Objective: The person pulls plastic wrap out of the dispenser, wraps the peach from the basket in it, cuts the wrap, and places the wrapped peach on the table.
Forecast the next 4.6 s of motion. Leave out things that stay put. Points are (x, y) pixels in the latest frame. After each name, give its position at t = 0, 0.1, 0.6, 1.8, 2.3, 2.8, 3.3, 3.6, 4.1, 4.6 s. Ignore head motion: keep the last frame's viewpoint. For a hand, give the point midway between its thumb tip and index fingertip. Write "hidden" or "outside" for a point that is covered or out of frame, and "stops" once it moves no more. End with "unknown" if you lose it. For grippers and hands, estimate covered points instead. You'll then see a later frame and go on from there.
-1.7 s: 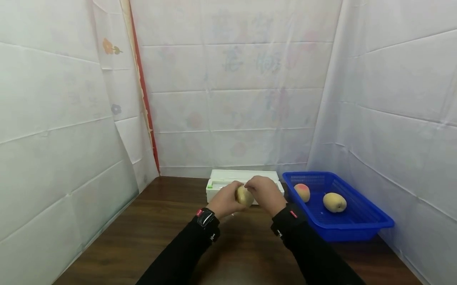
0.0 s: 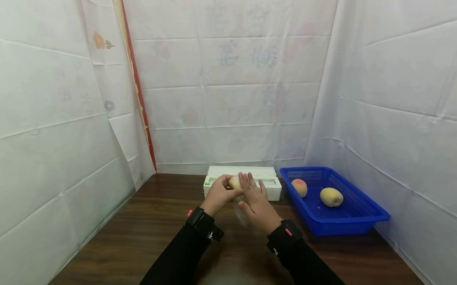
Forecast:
clear plastic wrap sheet: (241, 206) (241, 206) (243, 206) (239, 194) (240, 193) (241, 191) (241, 191) (242, 188) stops
left hand: (234, 186) (235, 186) (236, 185) (228, 176) (229, 180) (231, 181) (232, 184) (236, 186) (234, 182) (236, 180)
right hand: (235, 187) (234, 187) (235, 185) (233, 200) (234, 202) (239, 198) (238, 198) (239, 195) stops

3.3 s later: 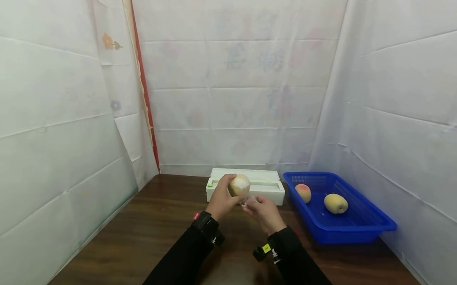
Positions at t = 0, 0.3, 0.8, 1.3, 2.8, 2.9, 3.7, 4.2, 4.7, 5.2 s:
yellow-pink peach: (239, 186) (242, 188) (240, 189) (240, 187) (244, 191) (244, 192) (244, 197) (246, 199) (247, 204) (246, 210)
clear plastic wrap sheet: (244, 194) (245, 192) (243, 191) (243, 190) (244, 191) (244, 192) (244, 197) (246, 199) (247, 203) (246, 209)
left hand: (234, 187) (239, 189) (237, 185) (239, 183) (240, 181) (238, 180) (239, 186) (239, 189) (243, 197) (241, 202)
right hand: (240, 201) (242, 198) (239, 196) (243, 196) (245, 183) (242, 184) (240, 187) (245, 189) (242, 197) (241, 204)

